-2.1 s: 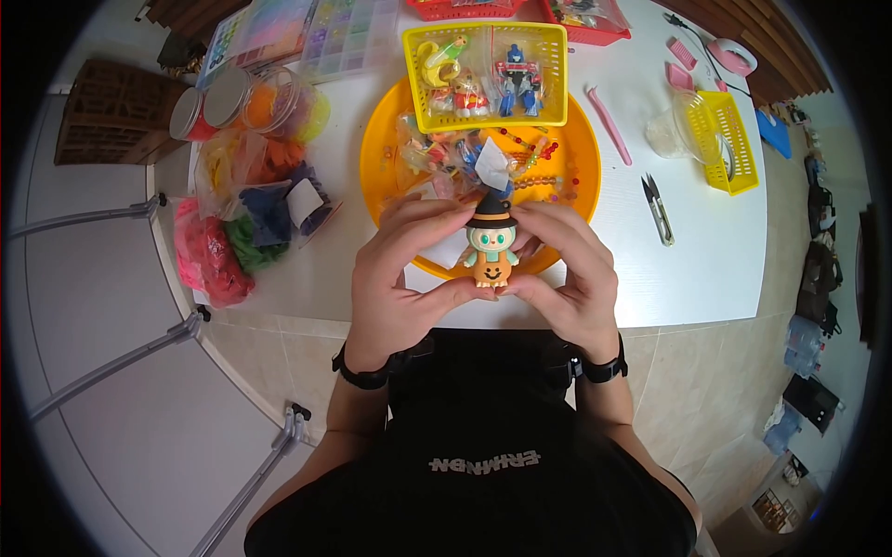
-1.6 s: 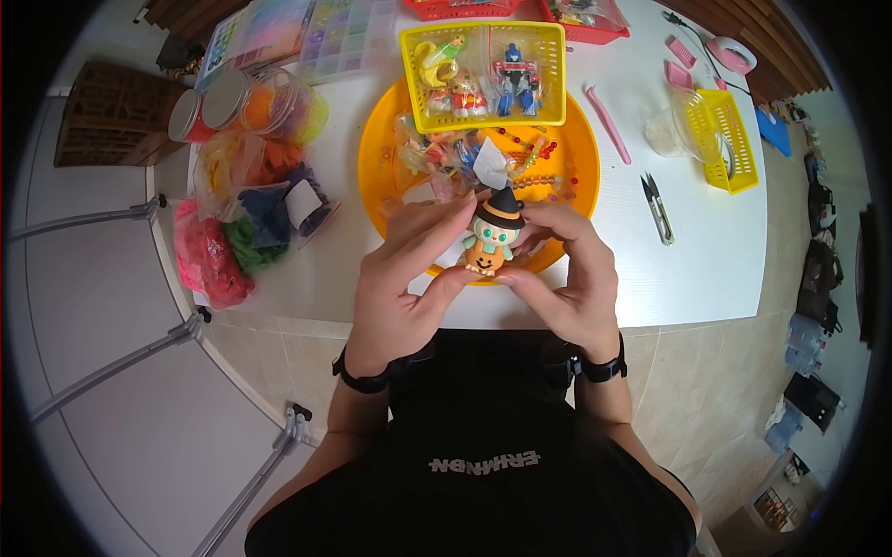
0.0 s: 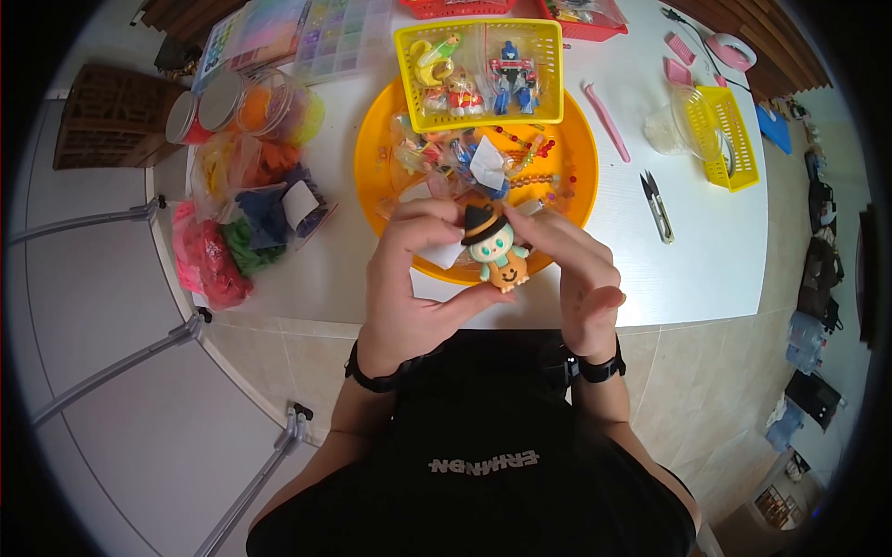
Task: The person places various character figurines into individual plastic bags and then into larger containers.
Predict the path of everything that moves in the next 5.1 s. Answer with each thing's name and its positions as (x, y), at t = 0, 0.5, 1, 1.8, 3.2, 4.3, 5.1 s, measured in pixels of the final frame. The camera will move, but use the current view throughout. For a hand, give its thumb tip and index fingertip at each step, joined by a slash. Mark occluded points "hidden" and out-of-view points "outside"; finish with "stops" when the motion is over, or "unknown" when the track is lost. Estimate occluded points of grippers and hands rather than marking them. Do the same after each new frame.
witch-hat pumpkin figurine: (493, 248) (493, 237) (493, 230) (515, 230) (514, 247) (473, 249) (476, 259)
left hand: (503, 291)/(461, 231) (496, 282)/(459, 224) (490, 273)/(462, 211) (502, 271)/(495, 221) (497, 286)/(487, 220) (490, 281)/(462, 208) (502, 287)/(467, 211)
right hand: (630, 303)/(511, 205) (636, 288)/(515, 204) (609, 279)/(521, 198) (503, 246)/(526, 210) (544, 241)/(543, 227) (486, 273)/(504, 203) (513, 251)/(502, 248)

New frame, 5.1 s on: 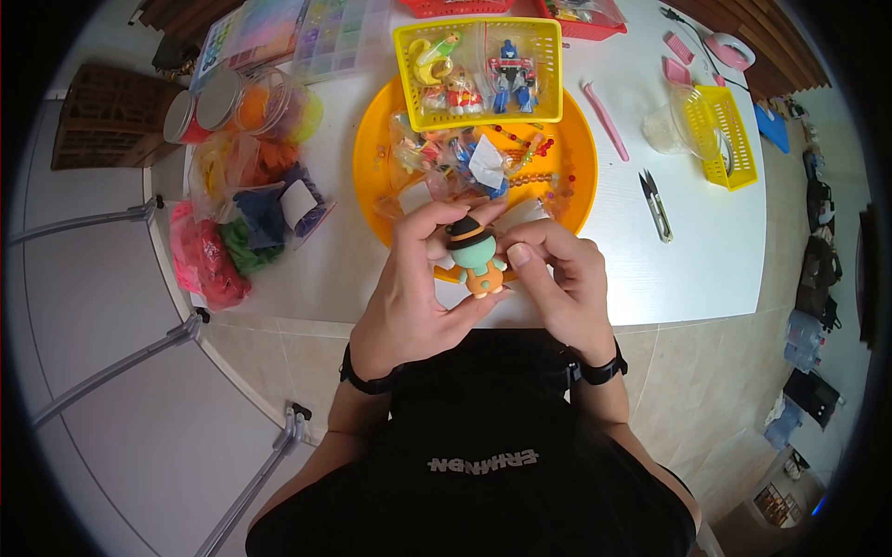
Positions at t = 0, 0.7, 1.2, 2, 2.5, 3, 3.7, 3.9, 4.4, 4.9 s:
witch-hat pumpkin figurine: (475, 258) (483, 253) (479, 247) (486, 247) (481, 248) (479, 246) (483, 255) (488, 252) (476, 234) (555, 220)
left hand: (502, 286)/(467, 210) (497, 288)/(477, 201) (495, 284)/(476, 195) (494, 276)/(482, 201) (496, 282)/(472, 192) (496, 278)/(472, 191) (501, 281)/(474, 202) (493, 279)/(480, 204) (482, 268)/(470, 184) (454, 246)/(425, 166)
right hand: (513, 250)/(502, 247) (508, 256)/(499, 248) (487, 281)/(488, 244) (490, 270)/(491, 256) (502, 268)/(490, 254) (500, 271)/(488, 251) (495, 295)/(494, 253) (484, 294)/(508, 249) (498, 261)/(509, 253) (547, 231)/(557, 197)

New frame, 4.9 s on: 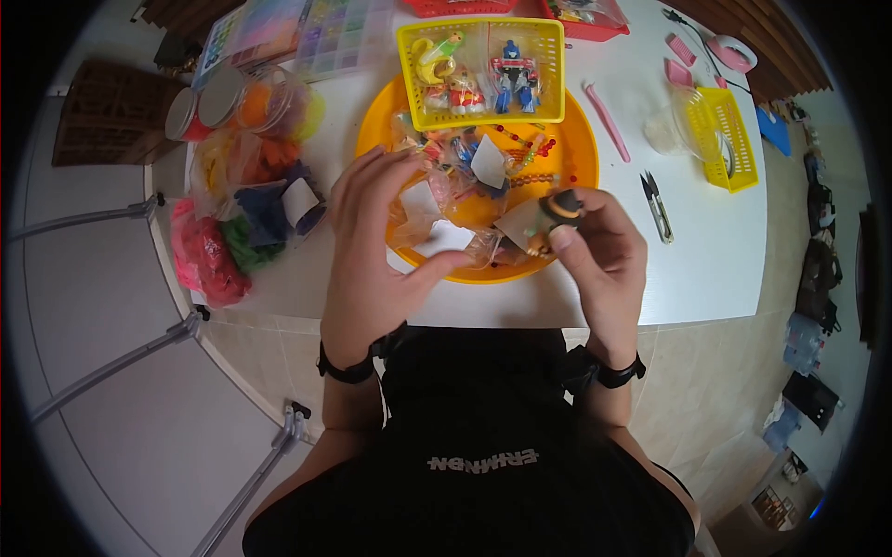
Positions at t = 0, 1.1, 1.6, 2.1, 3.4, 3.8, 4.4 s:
witch-hat pumpkin figurine: (556, 220) (559, 260) (512, 261) (472, 272) (474, 294) (486, 272) (475, 277)
clear zip bag with white label: (452, 242) (487, 285) (477, 286) (472, 282) (472, 287) (486, 264) (481, 266)
left hand: (455, 245)/(428, 165) (460, 227)/(473, 218) (502, 322)/(524, 261) (445, 297)/(514, 263) (427, 262)/(501, 210) (447, 243)/(476, 223) (435, 250)/(450, 237)
right hand: (548, 231)/(559, 198) (556, 303)/(570, 214) (516, 290)/(524, 231) (499, 287)/(495, 249) (516, 258)/(512, 238) (523, 252)/(526, 240) (524, 242)/(525, 231)

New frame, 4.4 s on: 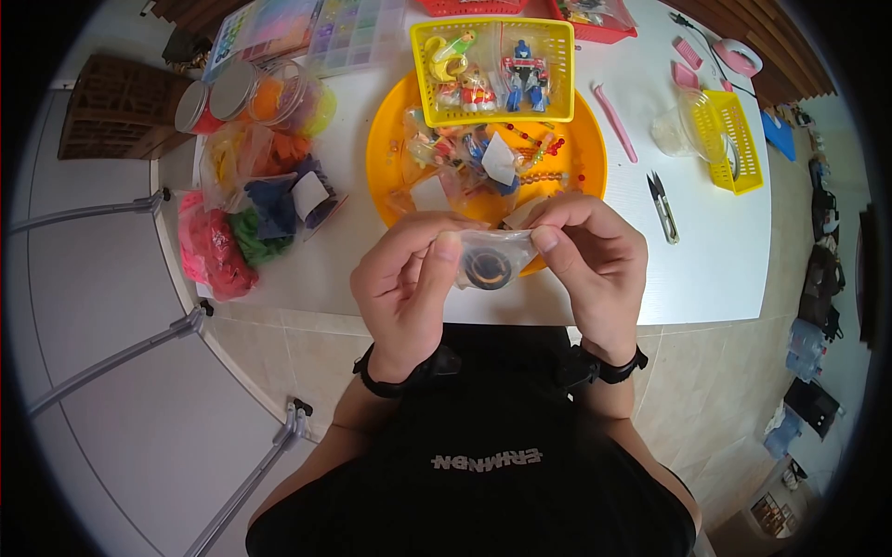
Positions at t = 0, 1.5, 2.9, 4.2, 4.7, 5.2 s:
witch-hat pumpkin figurine: (486, 269) (490, 271) (475, 270) (521, 263) (513, 271) (508, 251)
clear zip bag with white label: (492, 259) (490, 262) (476, 258) (514, 247) (507, 256) (501, 235)
left hand: (448, 241)/(462, 229) (472, 243)/(468, 236) (436, 224)/(441, 229) (479, 232)/(476, 239) (468, 218)/(467, 227) (482, 235)/(482, 209)
right hand: (536, 235)/(536, 225) (512, 246)/(514, 240) (524, 228)/(524, 232) (543, 203)/(543, 205) (542, 203)/(538, 205) (552, 192)/(546, 195)

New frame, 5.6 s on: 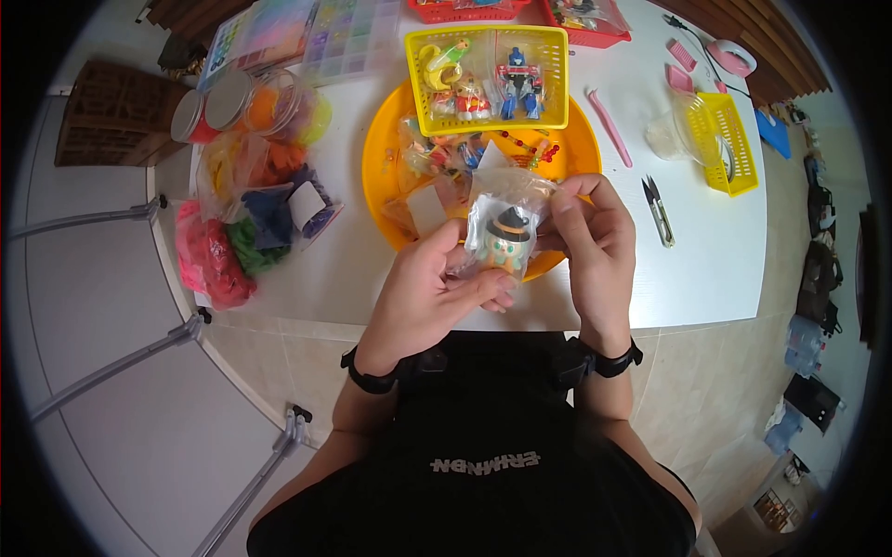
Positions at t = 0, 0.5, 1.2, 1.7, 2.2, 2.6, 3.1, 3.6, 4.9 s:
witch-hat pumpkin figurine: (506, 241) (512, 244) (515, 235) (488, 61) (487, 57) (490, 56) stops
clear zip bag with white label: (505, 226) (509, 229) (514, 229) (488, 58) (487, 54) (490, 53) (504, 53) stops
blue figurine in clear bag: (482, 156) (482, 156) (482, 156) (482, 156) (482, 156) (482, 156) (482, 156) (478, 166) (488, 225)
left hand: (504, 275)/(498, 241) (509, 277)/(504, 245) (498, 271)/(495, 247) (495, 199)/(472, 144) (491, 191)/(461, 133) (490, 190)/(464, 136) (421, 191)/(427, 157) (404, 208)/(415, 186) (465, 238)/(455, 217)
right hand: (561, 193)/(553, 195) (555, 200)/(554, 194) (521, 258)/(527, 187) (498, 61)/(530, 43) (494, 55)/(522, 41) (495, 58)/(523, 47) (505, 125)/(522, 101) (503, 189)/(510, 172) (538, 198)/(522, 204)

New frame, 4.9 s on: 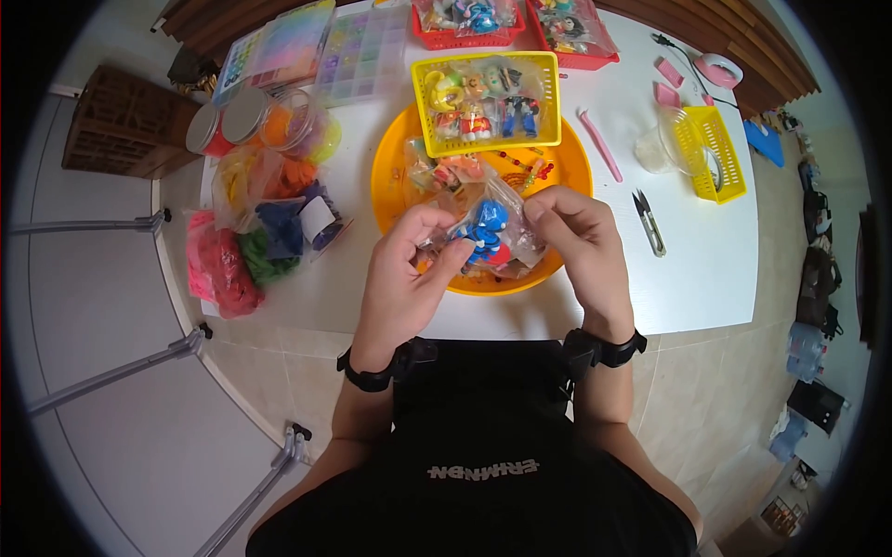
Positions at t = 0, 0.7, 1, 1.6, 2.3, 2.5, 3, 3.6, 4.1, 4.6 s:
blue figurine in clear bag: (488, 231) (485, 238) (478, 246) (475, 244) (479, 251) (483, 250) (482, 247) (483, 239) stops
left hand: (467, 247)/(457, 229) (472, 233)/(464, 235) (471, 236)/(469, 243) (465, 237)/(459, 241) (480, 249)/(470, 266) (481, 251)/(473, 267) (466, 246)/(457, 268) (458, 241)/(438, 248) (455, 236)/(447, 238) (455, 235)/(448, 234)
right hand: (533, 209)/(518, 215) (497, 248)/(500, 248) (484, 250)/(487, 259) (490, 242)/(490, 248) (487, 258)/(491, 264) (494, 257)/(498, 266) (499, 245)/(510, 257) (513, 231)/(518, 235) stops

